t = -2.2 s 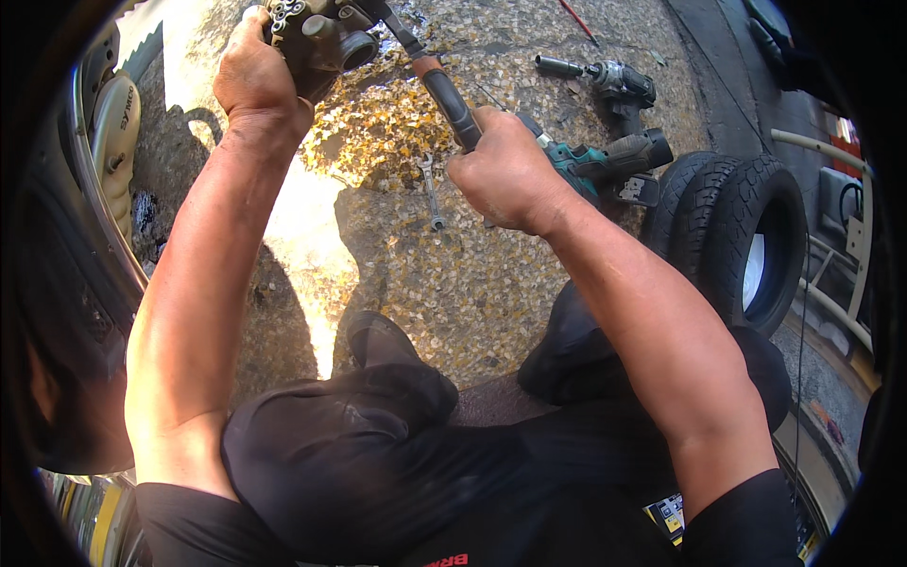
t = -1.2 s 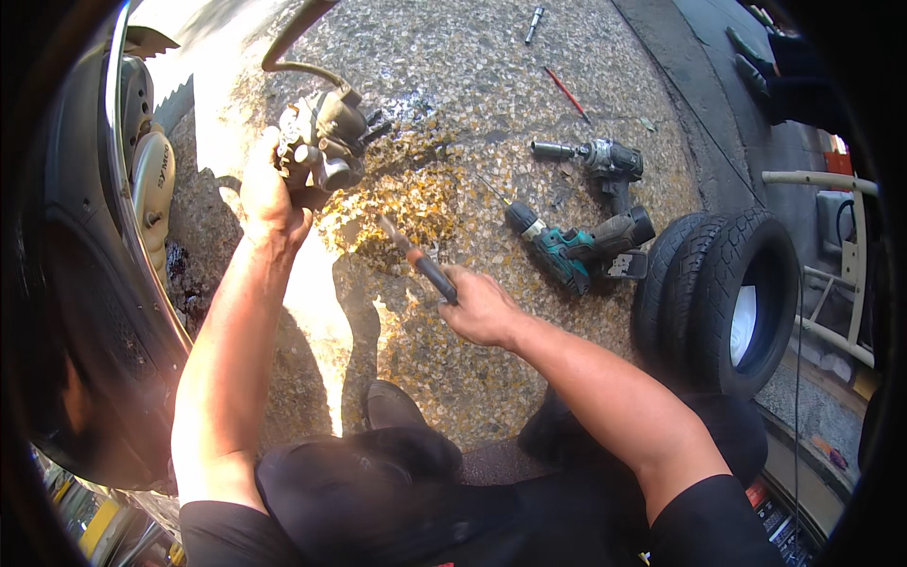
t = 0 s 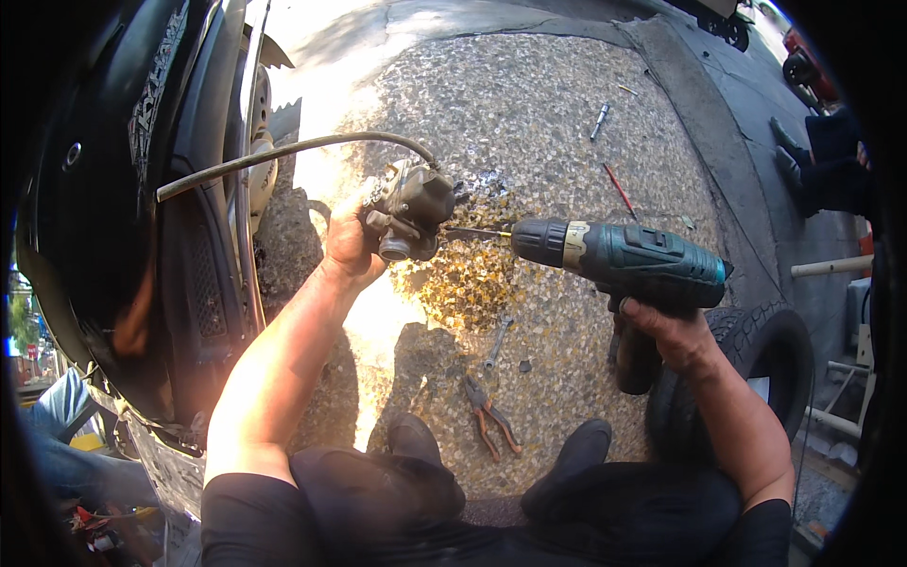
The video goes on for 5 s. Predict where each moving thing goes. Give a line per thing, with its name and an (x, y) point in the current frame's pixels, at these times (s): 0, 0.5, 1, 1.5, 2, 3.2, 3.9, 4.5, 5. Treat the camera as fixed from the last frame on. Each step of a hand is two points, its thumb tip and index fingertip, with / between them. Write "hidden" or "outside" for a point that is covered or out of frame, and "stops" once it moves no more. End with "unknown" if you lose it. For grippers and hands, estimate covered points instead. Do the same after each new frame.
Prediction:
metal carburetor with rubber hose: (411, 207) (417, 201) (417, 204) (422, 204) (428, 196) (412, 175) (414, 187) (409, 186) (375, 238)
teal cordless drill: (638, 264) (643, 266) (646, 267) (648, 270) (649, 283) (636, 277) (626, 280) (621, 280) (610, 364)
left hand: (365, 179)/(404, 181) (365, 173)/(409, 177) (368, 169)/(411, 178) (373, 169)/(415, 178) (378, 156)/(412, 159) (359, 138)/(410, 135) (368, 156)/(408, 155) (363, 155)/(392, 152) (332, 216)/(357, 213)
right hand: (621, 311)/(618, 271) (628, 315)/(621, 278) (633, 314)/(621, 278) (634, 319)/(623, 280) (627, 337)/(619, 299) (609, 334)/(600, 299) (605, 329)/(594, 304) (600, 326)/(590, 296) (608, 390)/(617, 389)

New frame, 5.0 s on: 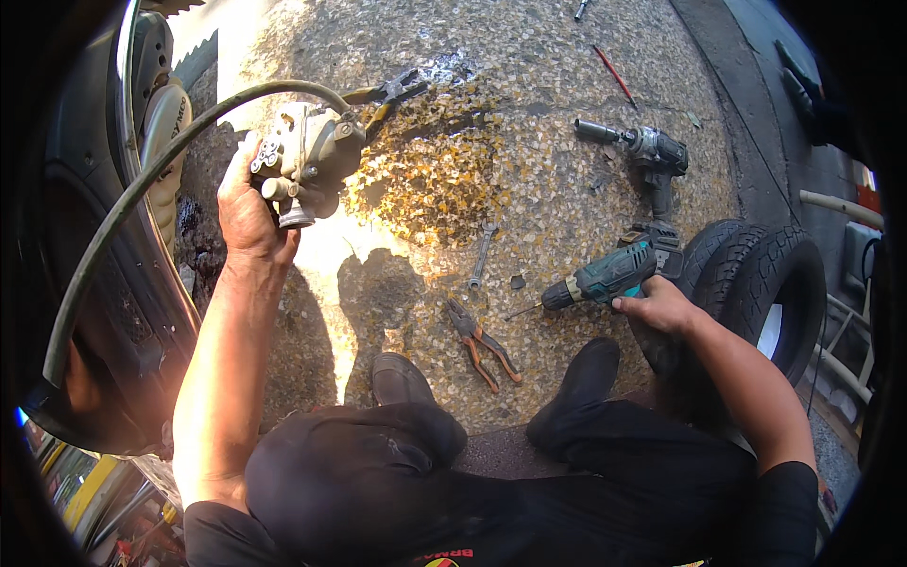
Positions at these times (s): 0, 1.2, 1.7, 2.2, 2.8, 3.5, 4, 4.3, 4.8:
metal carburetor with rubber hose: (308, 156) (295, 178) (289, 180) (293, 174) (284, 172) (291, 165) (286, 169) (287, 169) (275, 178)
orange and grey handled pliers: (478, 340) (393, 254) (380, 240) (377, 238) (377, 227) (379, 225) (378, 221) (378, 221) (439, 361)
teal cordless drill: (614, 274) (576, 277) stops
left hand: (247, 143)/(279, 131) (241, 181)/(264, 164) (238, 178)/(246, 169) (238, 176)/(250, 165) (231, 171)/(247, 162) (237, 168)/(246, 164) (230, 171)/(240, 166) (234, 173)/(246, 170) (220, 193)/(242, 173)
right hand: (617, 309)/(625, 306) (414, 316)/(400, 299) (386, 305)/(381, 278) (384, 314)/(388, 301) (378, 304)/(377, 281) (380, 295)/(386, 279) (385, 293)/(385, 275) (386, 298)/(382, 278) (369, 135)/(386, 130)

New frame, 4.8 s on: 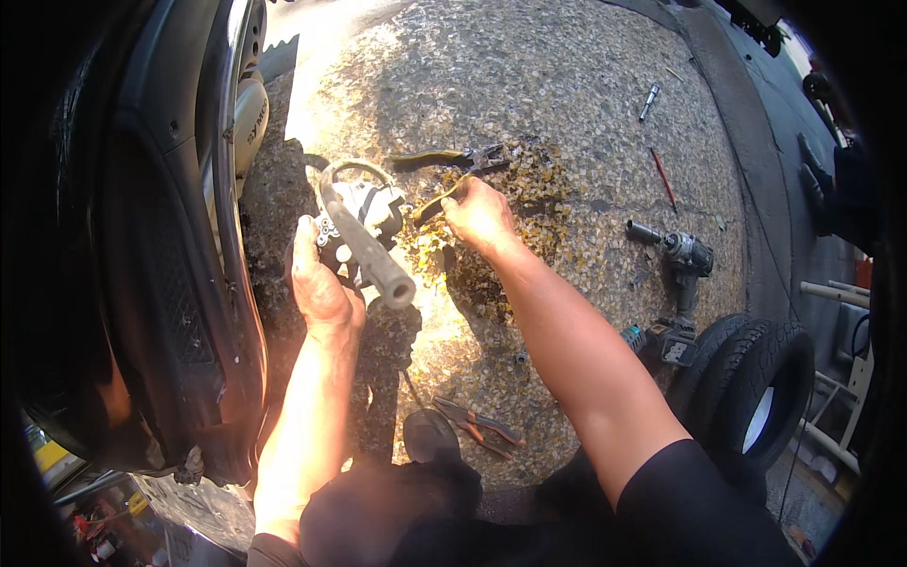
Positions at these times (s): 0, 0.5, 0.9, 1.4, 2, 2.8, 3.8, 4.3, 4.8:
metal carburetor with rubber hose: (363, 223) (357, 223) (362, 220) (367, 216) (369, 220) (384, 215) (397, 231) (395, 232) (399, 243)
yellow and black handled pliers: (459, 166) (488, 221) (490, 260) (457, 309) (449, 303) (455, 298) (500, 393) stops
teal cordless drill: (633, 340) (633, 340) (633, 340) (633, 340) (633, 340) (633, 340) (613, 362) (612, 365) (704, 368)
left hand: (302, 222)/(327, 206) (305, 219)/(340, 201) (306, 213)/(333, 198) (309, 210)/(327, 197) (311, 208)/(333, 199) (319, 209)/(347, 196) (354, 203)/(396, 195) (347, 207)/(390, 197) (353, 212)/(398, 205)
right hand: (450, 200)/(463, 197) (518, 249)/(525, 243) (493, 328)/(474, 281) (466, 363)/(460, 341) (466, 342)/(463, 321) (469, 355)/(470, 332) (634, 376)/(637, 342) (620, 386)/(633, 365) (671, 393)/(660, 352)

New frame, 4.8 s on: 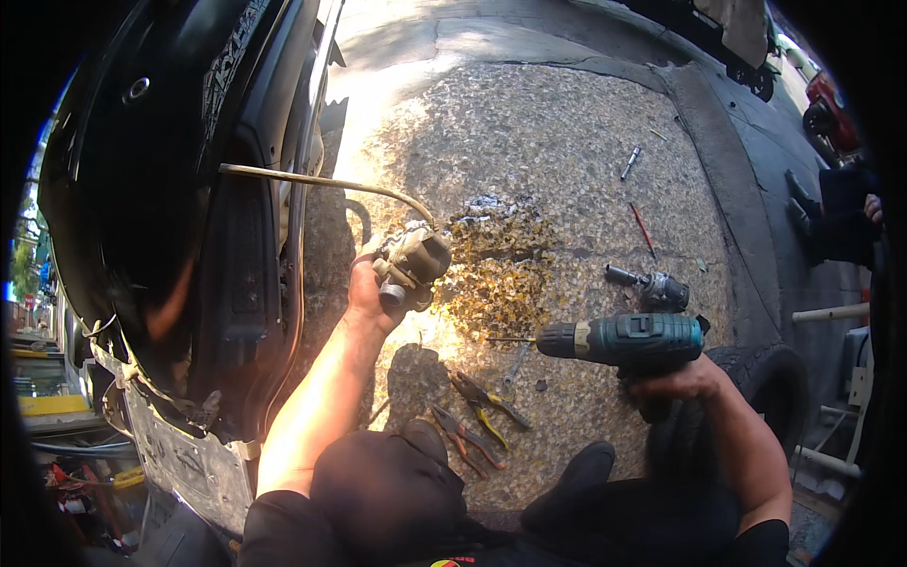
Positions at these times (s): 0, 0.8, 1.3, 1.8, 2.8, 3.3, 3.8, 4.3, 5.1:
metal carburetor with rubber hose: (411, 264) (416, 268) (418, 265) (412, 257) (440, 272) (446, 274) (449, 277) (455, 276) (428, 277)
teal cordless drill: (635, 342) (618, 315) (617, 323) (627, 317) (639, 330) (640, 333) (647, 335) (654, 323) (660, 324)
left hand: (381, 237)/(412, 236) (372, 235)/(403, 236) (374, 231)/(403, 233) (363, 230)/(399, 228) (398, 238)/(420, 244) (408, 241)/(424, 245) (409, 243)/(429, 247) (413, 241)/(435, 244) (404, 245)/(440, 252)
right hand: (632, 393)/(619, 358) (606, 366)/(601, 335) (604, 373)/(595, 341) (609, 367)/(605, 337) (622, 375)/(616, 343) (622, 377)/(618, 343) (628, 380)/(623, 350) (631, 369)/(629, 343) (610, 371)/(602, 343)

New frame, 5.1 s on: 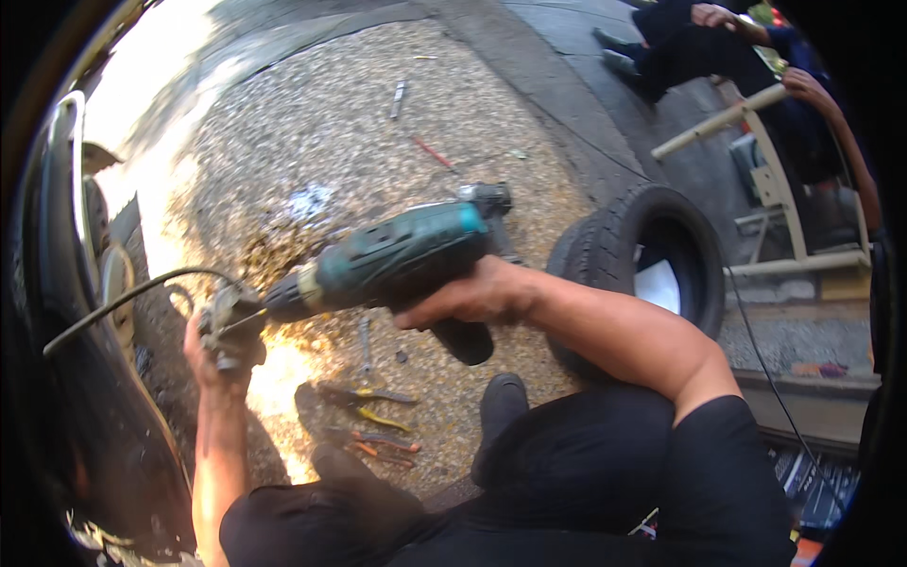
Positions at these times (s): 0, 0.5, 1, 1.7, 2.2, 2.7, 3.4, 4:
metal carburetor with rubber hose: (231, 325) (251, 311) (259, 313) (263, 313) (264, 312) (258, 313) (251, 310) (253, 333)
teal cordless drill: (390, 259) (415, 265) (422, 268) (427, 268) (426, 264) (462, 327) (421, 333) (421, 333)
left hand: (199, 310)/(228, 297) (204, 305)/(222, 301) (211, 307)/(230, 303) (218, 304)/(234, 301) (221, 302)/(233, 304) (215, 311)/(236, 303) (207, 305)/(228, 295) (201, 309)/(248, 300)
right hand: (404, 327)/(388, 301) (432, 323)/(419, 302) (437, 320)/(425, 301) (441, 321)/(426, 298) (441, 318)/(424, 293) (470, 351)/(483, 355) (280, 327)/(291, 332) (281, 296)/(296, 309)

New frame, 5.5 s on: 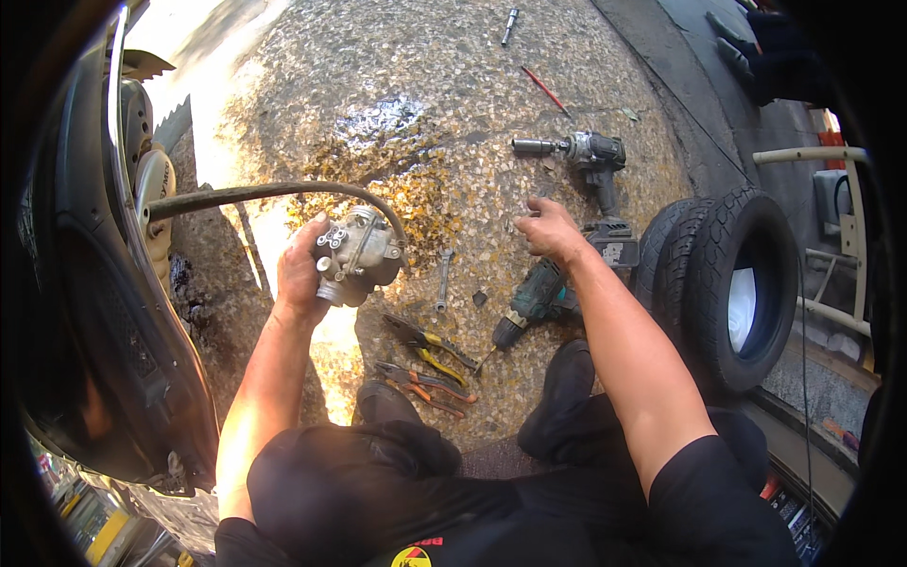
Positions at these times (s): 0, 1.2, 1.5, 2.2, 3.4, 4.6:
metal carburetor with rubber hose: (357, 252) (329, 237) (327, 233) (328, 230) (325, 241) (330, 234)
teal cordless drill: (540, 289) (560, 205) (553, 207) (558, 237) (620, 194) (577, 194)
left hand: (318, 217)/(337, 224) (283, 211)/(308, 209) (280, 210)/(304, 208) (273, 210)/(301, 208) (274, 219)/(311, 214) (271, 219)/(310, 212)
right hand: (518, 223)/(523, 219) (560, 289)/(540, 239) (555, 287)/(533, 236) (559, 308)/(542, 267) (605, 281)/(586, 225) (569, 281)/(547, 235)

